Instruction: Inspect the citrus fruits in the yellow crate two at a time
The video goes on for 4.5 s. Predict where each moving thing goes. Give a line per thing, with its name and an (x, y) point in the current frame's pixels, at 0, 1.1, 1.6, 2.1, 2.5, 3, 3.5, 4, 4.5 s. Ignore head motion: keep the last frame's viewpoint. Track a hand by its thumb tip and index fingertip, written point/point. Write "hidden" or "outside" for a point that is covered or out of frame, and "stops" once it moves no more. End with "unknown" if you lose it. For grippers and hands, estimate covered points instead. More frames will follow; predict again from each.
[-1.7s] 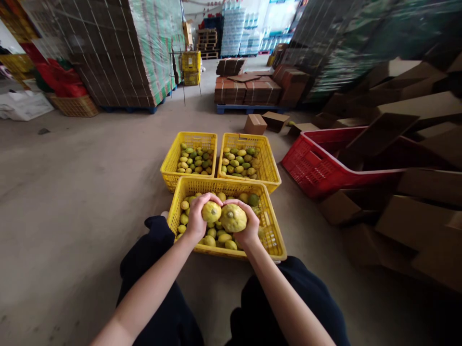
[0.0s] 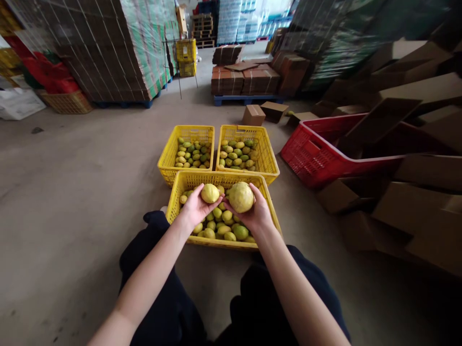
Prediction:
small yellow lemon: (210, 193) (213, 202) (213, 203) (236, 191) (227, 198) (227, 198) (223, 204) (226, 202) (235, 202)
large bumpy yellow lemon: (241, 197) (228, 192) (219, 187) (202, 190) (204, 199) (204, 198) (205, 197) (205, 195) (208, 199)
left hand: (204, 185)/(215, 186) (212, 190)/(219, 180) (207, 181)/(220, 189) (190, 176)/(203, 176) (200, 193)/(210, 186) (196, 179)/(206, 181) (199, 187)/(204, 186) (200, 180)/(204, 184) (203, 184)/(213, 184)
right hand: (248, 183)/(239, 187) (221, 194)/(217, 184) (207, 213)/(214, 190) (226, 199)/(237, 180) (220, 207)/(227, 191) (218, 208)/(227, 187) (221, 193)/(219, 195) (224, 193)/(225, 195) (238, 189)/(233, 192)

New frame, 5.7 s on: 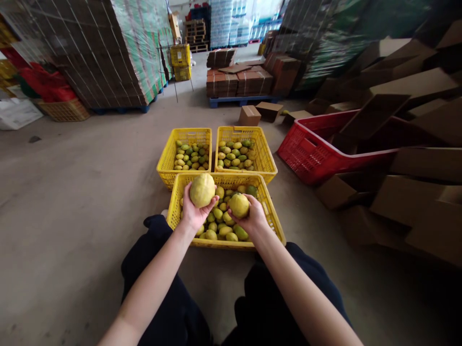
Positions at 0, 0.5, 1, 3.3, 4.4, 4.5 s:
large bumpy yellow lemon: (202, 190) (205, 192) (201, 196) (189, 201) (246, 151) (246, 151)
left hand: (192, 182)/(208, 181) (195, 182)/(208, 182) (194, 183)/(202, 177) (182, 194)/(188, 191) (181, 226)/(180, 226) (180, 227)/(179, 226)
right hand: (242, 195)/(240, 196) (244, 196)/(237, 195) (234, 195)/(227, 196) unknown

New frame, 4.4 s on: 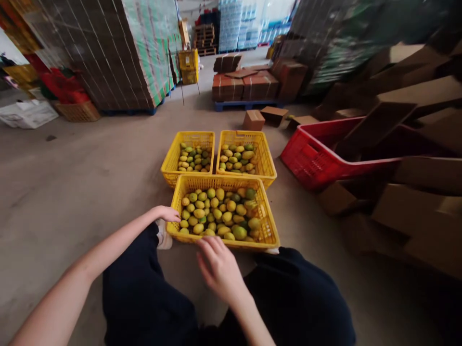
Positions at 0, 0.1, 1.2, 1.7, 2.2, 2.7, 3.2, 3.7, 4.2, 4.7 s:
large oblong yellow-green lemon: hidden hidden (230, 186) (263, 215) (264, 218) (252, 218) (253, 212) (239, 211) (233, 206) (230, 206)
small smooth yellow lemon: hidden hidden hidden hidden hidden (209, 211) (202, 202) (190, 186) (209, 200) (204, 200)
right hand: (203, 252)/(193, 242) (211, 238)/(207, 233) (228, 183)/(233, 181) (259, 203)/(256, 206) (262, 206)/(255, 210) (254, 205)/(247, 210) (254, 201)/(247, 203) (239, 199)/(238, 196) (234, 194)/(232, 191) (231, 195)/(228, 192)

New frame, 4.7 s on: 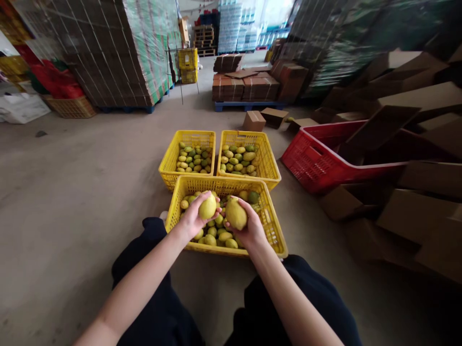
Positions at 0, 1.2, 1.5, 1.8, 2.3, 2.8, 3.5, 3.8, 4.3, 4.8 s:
left hand: (211, 192)/(213, 196) (202, 196)/(208, 199) (203, 198)/(211, 199) (202, 193)/(205, 198) (201, 195)/(210, 198) (205, 192)/(212, 198) (202, 193)/(203, 196) (197, 194)/(204, 197) (205, 195)/(211, 198) (202, 193)/(206, 198)
right hand: (237, 200)/(233, 197) (243, 210)/(241, 210) (243, 214)/(237, 211) (244, 212)/(238, 210) (249, 208)/(243, 207) (247, 202)/(240, 205) (249, 209)/(244, 209) (245, 208)/(241, 207) (239, 205)/(233, 205) (238, 199)/(232, 200)

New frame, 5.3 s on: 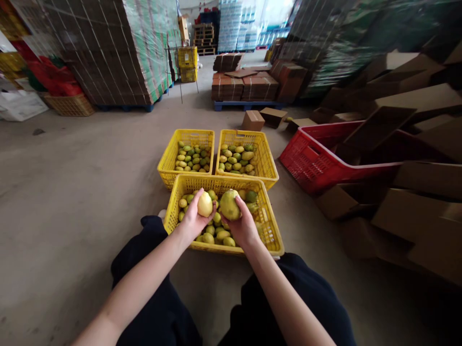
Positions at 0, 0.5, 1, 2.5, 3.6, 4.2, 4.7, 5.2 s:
large oblong yellow-green lemon: (230, 205) (230, 206) (231, 212) (228, 204) (207, 198) (205, 200) (207, 203) (207, 204)
small smooth yellow lemon: (205, 204) (204, 205) (206, 207) (206, 212) (234, 214) (231, 215) stops
left hand: (203, 189)/(205, 194) (201, 192)/(208, 194) (201, 194)/(209, 195) (206, 199)/(210, 197) (200, 185)/(210, 187) (199, 185)/(206, 188) (200, 191)/(211, 191) (201, 192)/(210, 191)
right hand: (234, 196)/(229, 197) (235, 199)/(231, 196) (234, 199)/(228, 201) (231, 199)/(229, 192) (234, 204)/(232, 205) (228, 201)/(228, 205) stops

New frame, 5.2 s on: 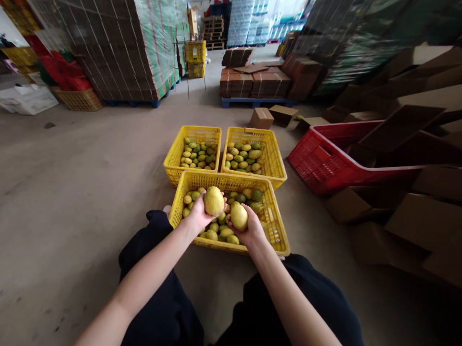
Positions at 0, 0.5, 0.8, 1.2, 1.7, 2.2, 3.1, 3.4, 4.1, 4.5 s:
small smooth yellow lemon: (239, 216) (242, 215) (241, 212) (245, 210) (241, 209) (240, 208) (242, 210) (241, 207) (240, 209) (245, 213)
right hand: (240, 204)/(235, 205) (244, 203)/(239, 204) (244, 199)/(243, 202) (248, 200)/(246, 201) (246, 200)/(243, 201) (239, 199)/(239, 200) (245, 196)/(239, 202) (241, 197)/(241, 198) (238, 198)/(236, 200) (245, 199)/(239, 204)

